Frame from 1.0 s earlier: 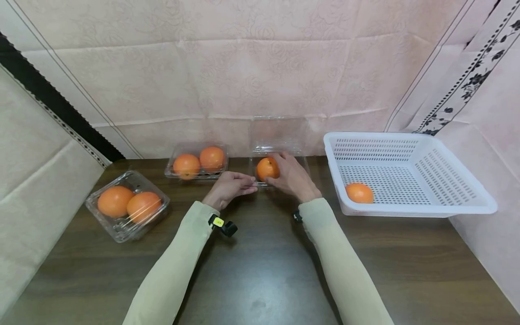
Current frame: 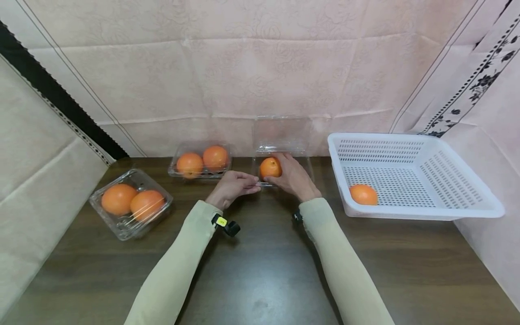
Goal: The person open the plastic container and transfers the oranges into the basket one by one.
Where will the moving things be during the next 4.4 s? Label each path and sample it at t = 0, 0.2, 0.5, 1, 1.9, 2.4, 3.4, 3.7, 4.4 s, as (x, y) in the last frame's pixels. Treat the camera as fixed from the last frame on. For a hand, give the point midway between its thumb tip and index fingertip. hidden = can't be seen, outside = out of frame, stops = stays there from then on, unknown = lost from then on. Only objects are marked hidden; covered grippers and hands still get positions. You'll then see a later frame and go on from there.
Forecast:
orange: (271, 169) (271, 169) (271, 169) (272, 168) (273, 166) (275, 164) (281, 161) (283, 160) (287, 159)
right hand: (266, 166) (266, 166) (266, 166) (267, 166) (269, 164) (270, 163) (276, 161) (277, 159) (280, 158)

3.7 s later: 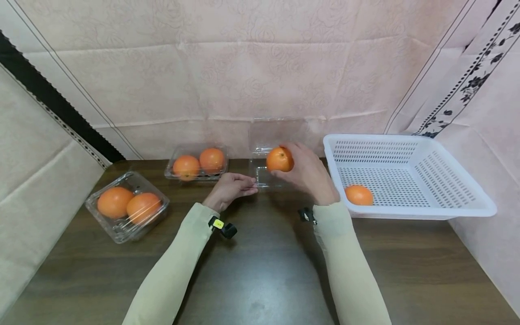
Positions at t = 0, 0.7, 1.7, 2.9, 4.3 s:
orange: (279, 161) (283, 160) (291, 159) (307, 159) (325, 162)
right hand: (274, 160) (277, 159) (284, 159) (299, 160) (318, 160)

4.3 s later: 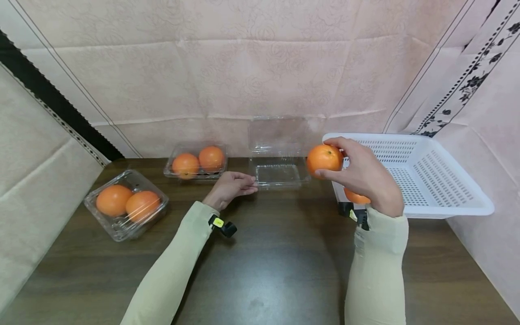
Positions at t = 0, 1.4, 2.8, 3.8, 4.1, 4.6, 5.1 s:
orange: (324, 161) (348, 166) (360, 180) (359, 188) (363, 186) hidden hidden
right hand: (318, 159) (340, 162) (354, 175) (353, 184) (353, 186) (353, 181) (349, 177)

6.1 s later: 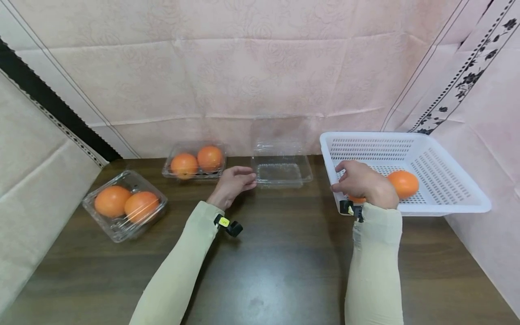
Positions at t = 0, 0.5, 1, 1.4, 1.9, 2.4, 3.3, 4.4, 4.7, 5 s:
clear plastic clamshell container: (281, 162) (291, 159) (297, 157) stops
left hand: (252, 173) (262, 170) (270, 167) (270, 167) (257, 167) (232, 160) (176, 152) (173, 155) stops
right hand: (330, 181) (331, 181) (331, 182) (330, 179) (323, 165) (292, 159) (236, 171) (222, 170) stops

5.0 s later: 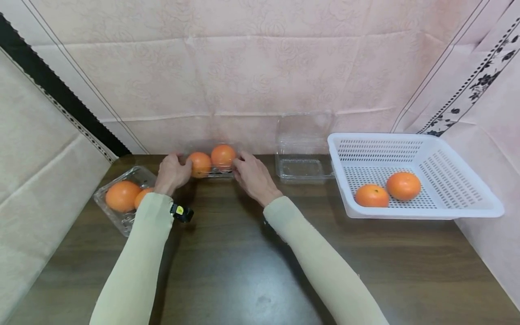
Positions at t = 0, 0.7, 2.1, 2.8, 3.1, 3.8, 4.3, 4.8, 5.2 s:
clear plastic clamshell container with two oranges: (210, 161) (223, 163) (242, 166) stops
left hand: (183, 156) (196, 158) (215, 171) (218, 175) (218, 176) (217, 174) stops
right hand: (233, 170) (249, 174) (268, 179) (268, 178) (268, 177) (266, 177) (267, 174) stops

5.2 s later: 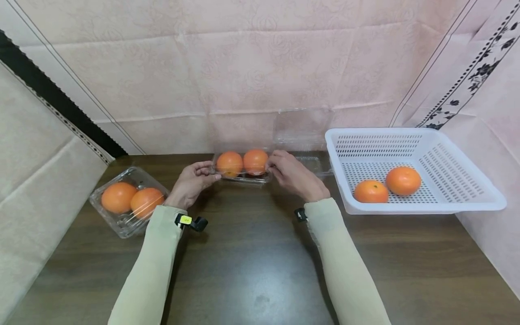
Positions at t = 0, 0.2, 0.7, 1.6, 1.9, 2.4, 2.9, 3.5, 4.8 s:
right hand: (266, 172) (266, 172) (267, 171) (269, 172) (269, 171) (268, 164) (269, 152) (269, 149) (253, 161)

